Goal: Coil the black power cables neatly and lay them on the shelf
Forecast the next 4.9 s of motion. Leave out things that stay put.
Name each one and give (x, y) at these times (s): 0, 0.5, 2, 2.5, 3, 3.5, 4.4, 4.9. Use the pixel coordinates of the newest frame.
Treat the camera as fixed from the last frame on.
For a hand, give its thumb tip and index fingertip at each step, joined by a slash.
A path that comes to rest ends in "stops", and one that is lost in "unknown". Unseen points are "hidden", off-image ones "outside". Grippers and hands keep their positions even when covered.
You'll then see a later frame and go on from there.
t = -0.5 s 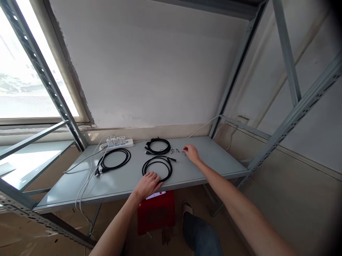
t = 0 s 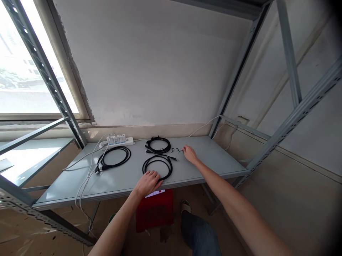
coiled black power cable: (158, 168) (158, 168) (158, 168) (157, 168) (156, 169) (153, 170) (154, 166) (150, 164)
black twist tie: (182, 150) (182, 151) (183, 151) (172, 161) (168, 172) (167, 170) (165, 167) (160, 163)
left hand: (162, 181)/(158, 181) (162, 181)/(157, 182) (161, 181)/(157, 181) (162, 183)/(157, 183) (155, 185)/(146, 183) (154, 182)/(148, 181) (165, 182)/(161, 179) (153, 175)/(151, 178)
right hand: (183, 148)/(183, 152) (181, 150)/(183, 153) (183, 149)/(186, 151) (175, 159)/(174, 163) (170, 175)/(171, 179) (163, 172)/(165, 176) (165, 165)/(165, 170) (159, 162)/(160, 166)

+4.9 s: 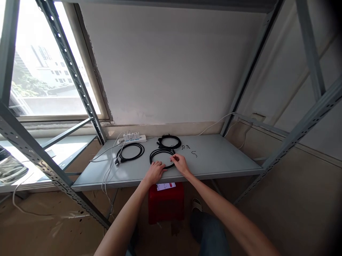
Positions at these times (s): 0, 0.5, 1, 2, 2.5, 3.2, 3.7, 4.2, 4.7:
right hand: (171, 156)/(172, 161) (175, 156)/(176, 160) (174, 157)/(176, 161) (171, 162)/(171, 164) (175, 164)/(173, 166) (174, 162)/(172, 163) (172, 161)/(171, 162) (173, 162)/(173, 162) (175, 162)/(173, 162)

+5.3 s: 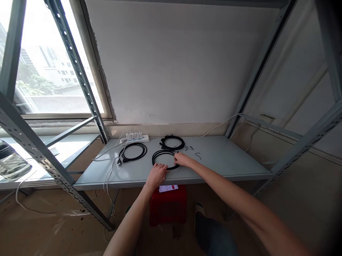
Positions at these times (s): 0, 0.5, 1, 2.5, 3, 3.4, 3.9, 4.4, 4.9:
black twist tie: (175, 156) (174, 163) (176, 164) (177, 164) (177, 162) (176, 163) (175, 163) (176, 161) (177, 161)
left hand: (167, 170)/(166, 173) (167, 170)/(166, 173) (168, 169)/(166, 173) (167, 169)/(166, 172) (172, 171)/(169, 168) (176, 166)/(176, 166) stops
right hand: (175, 165)/(176, 165) (173, 164)/(176, 164) (174, 166)/(179, 167) (181, 165)/(175, 165) (183, 165)/(174, 162) (179, 166)/(175, 166) (175, 162)/(175, 163) (177, 162)/(176, 162) (177, 161)/(177, 162)

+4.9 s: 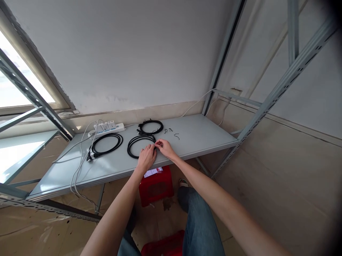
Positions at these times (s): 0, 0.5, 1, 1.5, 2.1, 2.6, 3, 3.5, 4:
black twist tie: (155, 145) (155, 146) (153, 149) (153, 148) (152, 148) (152, 150) (149, 151) (146, 150) (141, 151)
left hand: (155, 150)/(155, 150) (152, 148)/(154, 151) (151, 148)/(153, 150) (151, 148)/(153, 149) (151, 150)/(153, 151) (149, 151)/(151, 152) (147, 151)/(150, 152) (145, 151)/(149, 152) (142, 154)/(146, 154)
right hand: (155, 145)/(155, 146) (157, 146)/(154, 146) (157, 150)/(154, 149) (157, 148)/(152, 149) (156, 148)/(152, 149) (157, 149)/(152, 151) (155, 151)/(148, 154) (153, 152)/(152, 154) (148, 152)/(151, 153)

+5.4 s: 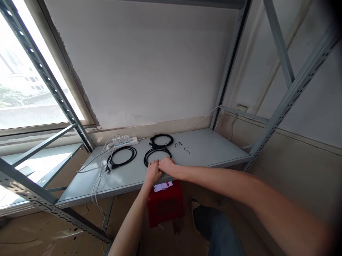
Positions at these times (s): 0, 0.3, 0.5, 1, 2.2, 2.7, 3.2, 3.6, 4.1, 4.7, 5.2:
right hand: (167, 169)/(165, 170) (170, 165)/(170, 168) (171, 162)/(172, 165) unknown

